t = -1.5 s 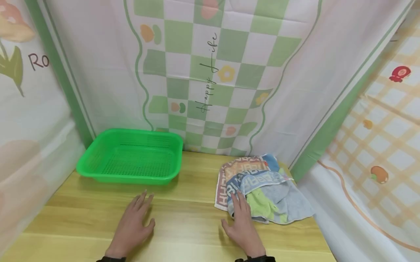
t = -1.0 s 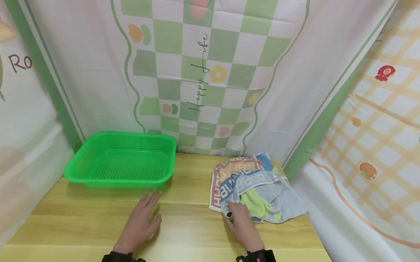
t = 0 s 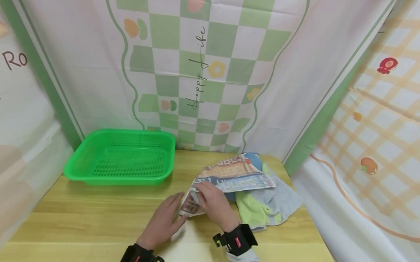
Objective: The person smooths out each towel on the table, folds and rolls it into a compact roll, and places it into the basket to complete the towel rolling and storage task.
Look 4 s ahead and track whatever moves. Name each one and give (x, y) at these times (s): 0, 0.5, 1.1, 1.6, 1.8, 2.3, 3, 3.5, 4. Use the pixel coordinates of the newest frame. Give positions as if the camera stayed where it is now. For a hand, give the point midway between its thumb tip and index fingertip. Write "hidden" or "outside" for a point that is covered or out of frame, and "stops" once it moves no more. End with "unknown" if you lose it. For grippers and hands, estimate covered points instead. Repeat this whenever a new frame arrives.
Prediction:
striped RABBIT print towel: (226, 179) (221, 184) (219, 184) (221, 182) (218, 180) (202, 187) (189, 217) (192, 215) (190, 213)
left hand: (192, 205) (184, 205) (189, 209) (190, 202) (187, 194) (162, 195) (153, 219) (160, 213) (161, 207)
right hand: (200, 192) (202, 206) (240, 195) (251, 189) (254, 183) (257, 181) (242, 197) (248, 184) (251, 188)

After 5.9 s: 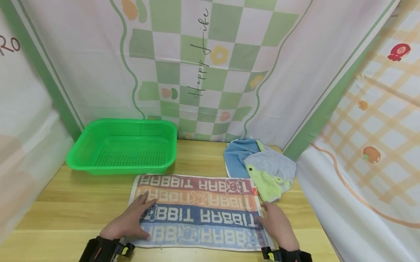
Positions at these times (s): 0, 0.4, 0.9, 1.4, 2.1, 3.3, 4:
striped RABBIT print towel: (198, 210) (195, 208) (194, 209) (193, 209) (194, 213) (198, 197) (200, 202)
left hand: (160, 218) (159, 194) (151, 182) (154, 184) (155, 188) (150, 187) (145, 218)
right hand: (265, 214) (242, 198) (245, 179) (243, 180) (250, 185) (258, 184) (263, 209)

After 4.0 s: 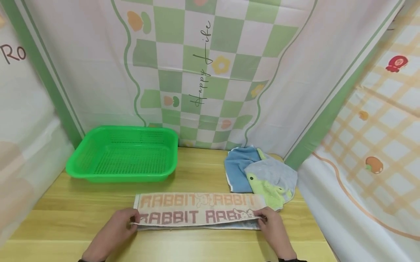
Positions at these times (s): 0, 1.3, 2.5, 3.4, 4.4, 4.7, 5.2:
striped RABBIT print towel: (199, 210) (204, 213) (211, 207) (206, 206) (194, 205) (192, 206) (189, 206)
left hand: (143, 226) (162, 208) (175, 204) (182, 200) (193, 187) (195, 187) (193, 196)
right hand: (264, 218) (271, 218) (280, 204) (255, 181) (210, 187) (198, 192) (190, 197)

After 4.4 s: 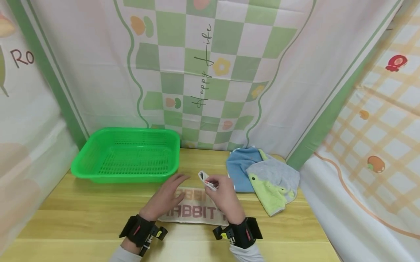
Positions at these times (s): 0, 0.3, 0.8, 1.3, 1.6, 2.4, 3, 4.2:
striped RABBIT print towel: (196, 205) (194, 206) (191, 206) (188, 205) (185, 203) (181, 205) (188, 205) (202, 198)
left hand: (195, 187) (197, 186) (195, 195) (190, 194) (186, 191) (161, 199) (171, 199) (202, 192)
right hand: (212, 187) (199, 191) (192, 197) (186, 197) (187, 193) (198, 212) (204, 214) (208, 224)

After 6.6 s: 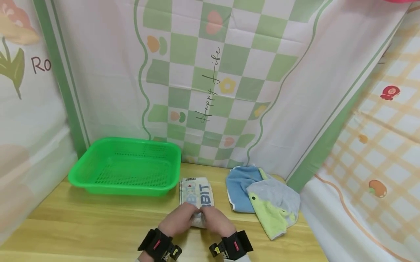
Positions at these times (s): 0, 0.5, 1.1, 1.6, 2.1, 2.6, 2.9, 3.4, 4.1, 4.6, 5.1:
striped RABBIT print towel: (196, 199) (193, 200) (192, 198) (191, 200) (187, 203) (193, 205) (193, 207) (192, 206) (194, 215) stops
left hand: (204, 221) (203, 213) (200, 216) (202, 215) (199, 216) (200, 217) (199, 216) (197, 210) (200, 215) (197, 208) (200, 219)

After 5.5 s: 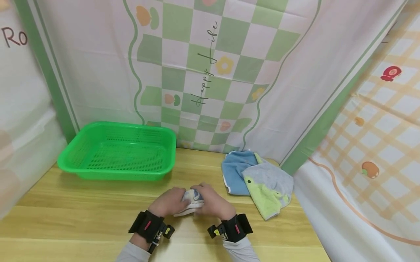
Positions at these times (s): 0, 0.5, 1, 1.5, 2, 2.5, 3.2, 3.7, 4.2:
striped RABBIT print towel: (191, 201) (195, 201) (187, 165) (165, 140) (153, 142) (160, 154) (157, 159) stops
left hand: (194, 203) (196, 212) (188, 173) (169, 151) (155, 144) (167, 157) (190, 173) (204, 190) (216, 201)
right hand: (200, 201) (199, 205) (190, 166) (174, 140) (177, 155) (177, 157) (224, 171) (262, 188) (268, 191)

